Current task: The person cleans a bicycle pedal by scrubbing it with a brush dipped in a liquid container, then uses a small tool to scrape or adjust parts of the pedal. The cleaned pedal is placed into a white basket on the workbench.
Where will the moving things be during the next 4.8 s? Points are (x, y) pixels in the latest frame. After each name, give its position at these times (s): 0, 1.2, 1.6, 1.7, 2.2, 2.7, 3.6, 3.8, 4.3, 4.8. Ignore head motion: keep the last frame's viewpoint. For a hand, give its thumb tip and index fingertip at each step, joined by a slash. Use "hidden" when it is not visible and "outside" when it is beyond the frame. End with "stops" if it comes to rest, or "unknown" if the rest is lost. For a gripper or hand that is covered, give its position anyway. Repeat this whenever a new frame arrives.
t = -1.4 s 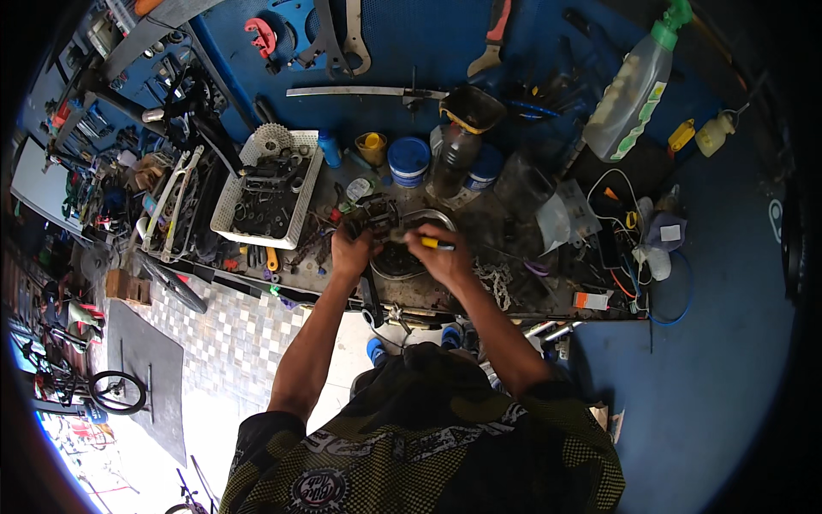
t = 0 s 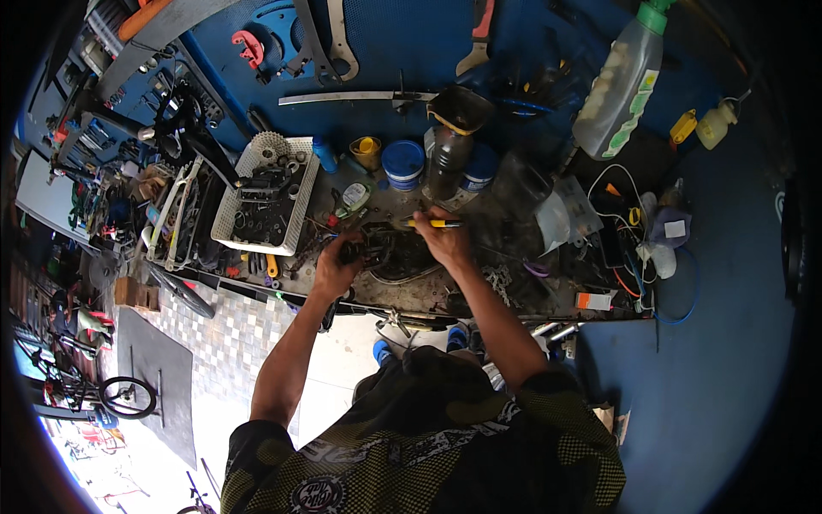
black bicycle pedal with crank arm: (372, 245) (373, 248) (369, 241) (369, 240) (373, 249) (372, 243) (365, 231) (368, 223) stops
yellow-handled brush: (432, 224) (439, 238) (441, 252) (448, 234) (428, 243) (439, 246) (436, 244) (425, 244) (411, 247) (414, 229)
left hand: (366, 260)/(361, 236) (365, 263)/(360, 238) (355, 258)/(351, 234) (355, 258)/(353, 235) (359, 265)/(358, 240) (367, 256)/(362, 234) (360, 242)/(358, 224) (361, 241)/(356, 223) (367, 241)/(360, 223) (368, 243)/(360, 223)
right hand: (409, 216)/(417, 228) (417, 235)/(428, 239) (430, 248)/(439, 246) (434, 227)/(442, 232) (409, 239)/(417, 239) (425, 243)/(433, 244) (415, 236)/(420, 246) (409, 236)/(417, 248) (402, 236)/(409, 235) (408, 220)/(405, 231)

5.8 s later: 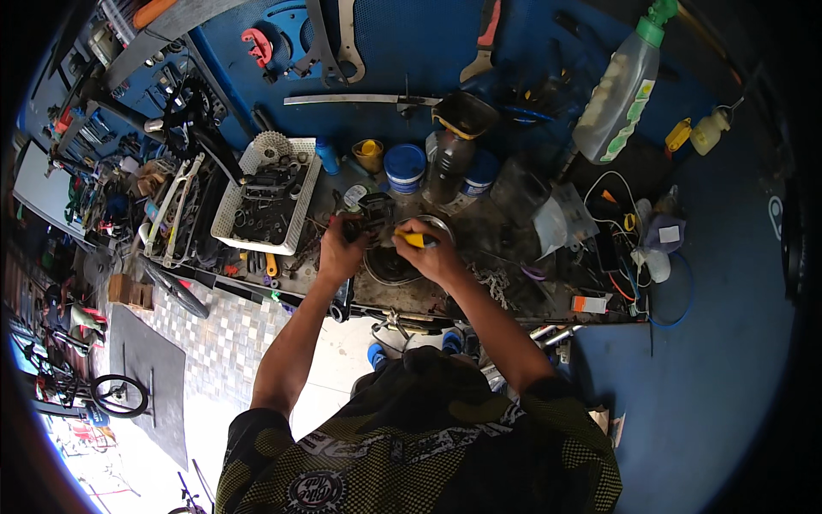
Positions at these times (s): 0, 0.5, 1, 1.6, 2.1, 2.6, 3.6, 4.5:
black bicycle pedal with crank arm: (370, 217) (370, 219) (363, 217) (363, 221) (360, 219) (370, 224) (381, 225) (389, 242)
yellow-handled brush: (411, 238) (425, 233) (444, 249) (419, 249) (421, 254) (430, 247) (406, 242) (419, 252)
left hand: (364, 234)/(357, 220) (363, 237)/(356, 225) (356, 233)/(351, 217) (361, 236)/(358, 223) (356, 235)/(351, 220) (364, 240)/(359, 227) (377, 246)/(368, 226) (369, 271)/(383, 246)
right hand: (402, 237)/(405, 228) (411, 230)/(410, 224) (429, 249)/(441, 249) (396, 247)/(399, 246) (404, 254)/(406, 240) (413, 250)/(422, 248) (394, 240)/(403, 239) (415, 235)/(412, 249)

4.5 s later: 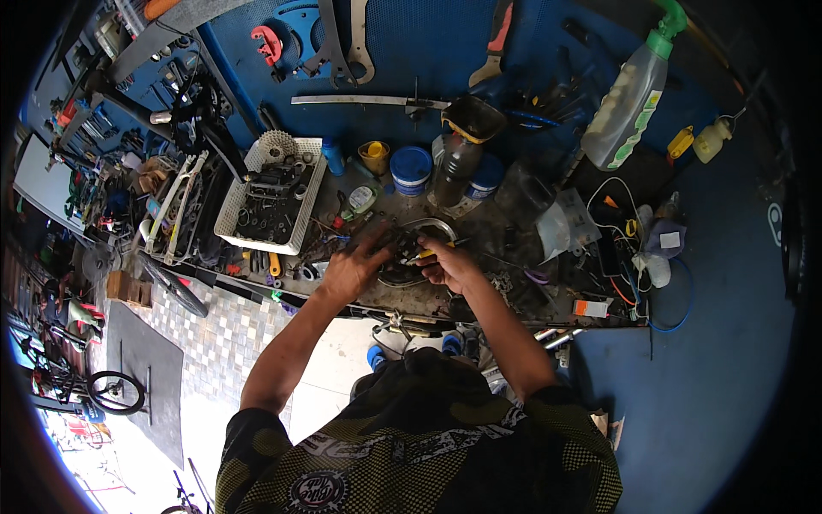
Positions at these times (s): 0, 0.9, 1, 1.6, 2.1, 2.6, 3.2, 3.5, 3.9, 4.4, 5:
black bicycle pedal with crank arm: (394, 244) (378, 233) (379, 232) (383, 241) (375, 247) (386, 241) (372, 242) (376, 236) (378, 236) (369, 239) (379, 215)
yellow-handled brush: (424, 254) (447, 242) (437, 232) (413, 256) (439, 276) (426, 234) (447, 256) (436, 234) (418, 241) (440, 247) (420, 243)
left hand: (373, 273)/(388, 247) (373, 243)/(366, 231) (378, 247)/(369, 232) (383, 255)/(374, 240) (371, 254)/(365, 245) (389, 260)/(379, 240) (363, 249)/(359, 237) (377, 250)/(366, 232) (379, 253)/(368, 235) (366, 250)/(360, 243) (375, 227)/(369, 226)
right hand: (420, 237)/(417, 252) (432, 240)/(441, 242) (423, 223)/(419, 233) (394, 251)/(403, 245) (427, 272)/(433, 261) (409, 228)/(410, 232) (433, 250)/(436, 246) (414, 232)/(415, 242) (397, 237)/(406, 233) (427, 241)/(429, 228) (399, 238)/(409, 236)

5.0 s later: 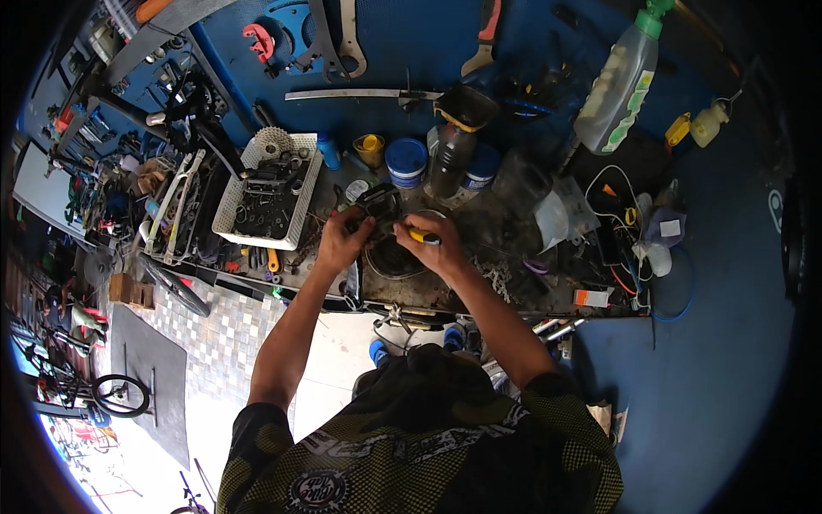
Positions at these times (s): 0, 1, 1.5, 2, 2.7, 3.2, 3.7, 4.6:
black bicycle pedal with crank arm: (375, 207) (372, 214) (375, 211) (371, 221) (371, 224) (372, 216) (377, 227) (364, 222)
yellow-handled brush: (416, 234) (429, 245) (431, 246) (444, 255) (445, 240) (432, 227) (413, 246) (440, 257)
left hand: (371, 219)/(365, 219) (368, 219)/(367, 219) (371, 222)/(371, 223) (366, 227)/(366, 227) (368, 229)/(365, 228) (376, 228)/(366, 222) (377, 237)/(370, 233) (356, 227)/(356, 223)
right hand: (395, 229)/(405, 227) (412, 236)/(417, 243) (415, 237)/(422, 244) (431, 252)/(441, 247) (431, 238)/(441, 238) (415, 211)/(413, 220) (409, 240)/(411, 233) (429, 255)/(434, 249)

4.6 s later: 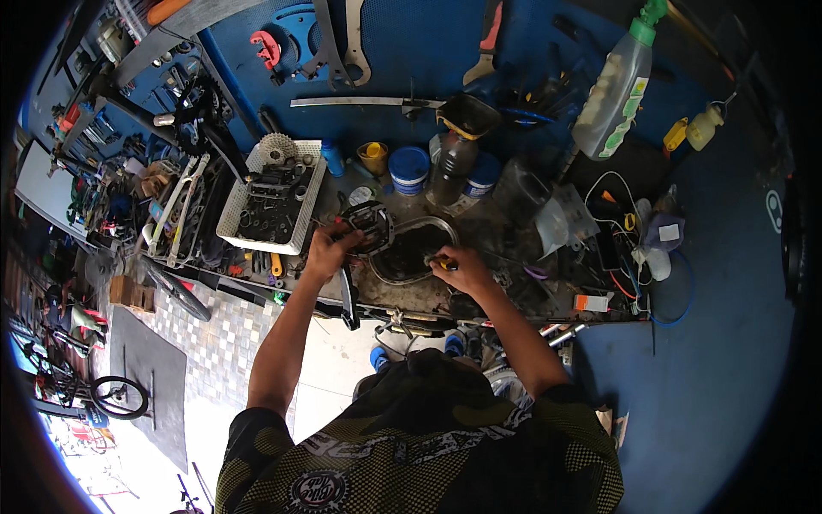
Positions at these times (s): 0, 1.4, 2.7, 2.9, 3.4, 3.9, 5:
black bicycle pedal with crank arm: (367, 227) (374, 234) (386, 248) (378, 239) (373, 239) (377, 242) (374, 231)
yellow-handled brush: (442, 263) (443, 256) (447, 238) (451, 247) (449, 244) (422, 238) (430, 233)
left hand: (360, 232)/(360, 229) (366, 239)/(366, 237) (382, 256)/(373, 248) (369, 250)/(364, 251) (369, 248)/(362, 245) (381, 249)/(378, 239) (366, 246)/(359, 238)
right hand: (431, 261)/(436, 255) (430, 255)/(438, 251) (430, 236)/(433, 238) (437, 242)/(438, 240) (434, 240)/(444, 240) (400, 229)/(409, 236) (412, 221)/(419, 233)

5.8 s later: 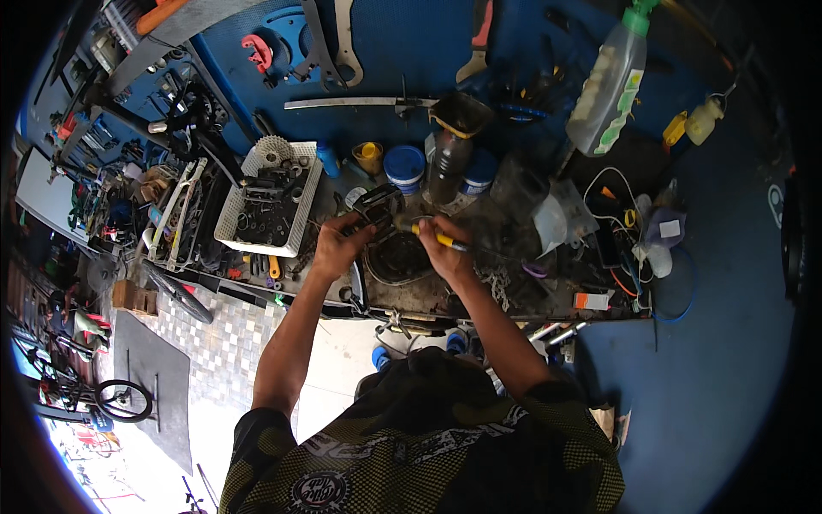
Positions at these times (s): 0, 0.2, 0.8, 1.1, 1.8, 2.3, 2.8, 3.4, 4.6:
black bicycle pedal with crank arm: (374, 212) (375, 216) (378, 212) (381, 216) (391, 245) (391, 234) (383, 232) (383, 240) (370, 219)
yellow-handled brush: (437, 235) (441, 236) (417, 253) (424, 255) (428, 249) (435, 237) (436, 247) (421, 262) (449, 233)
left hand: (372, 231)/(370, 226) (372, 232)/(369, 226) (375, 228)/(371, 226) (378, 230)/(373, 230) (388, 256)/(387, 236) (379, 258)/(372, 190) (374, 226)/(366, 238) (382, 228)/(369, 235) (369, 231)/(357, 222)
right hand: (420, 223)/(425, 235) (425, 222)/(425, 232) (400, 246)/(404, 251) (409, 246)/(414, 249) (430, 220)/(424, 247) (420, 228)/(417, 236) (413, 248)/(415, 235) (411, 257)/(404, 241) (432, 231)/(438, 236)

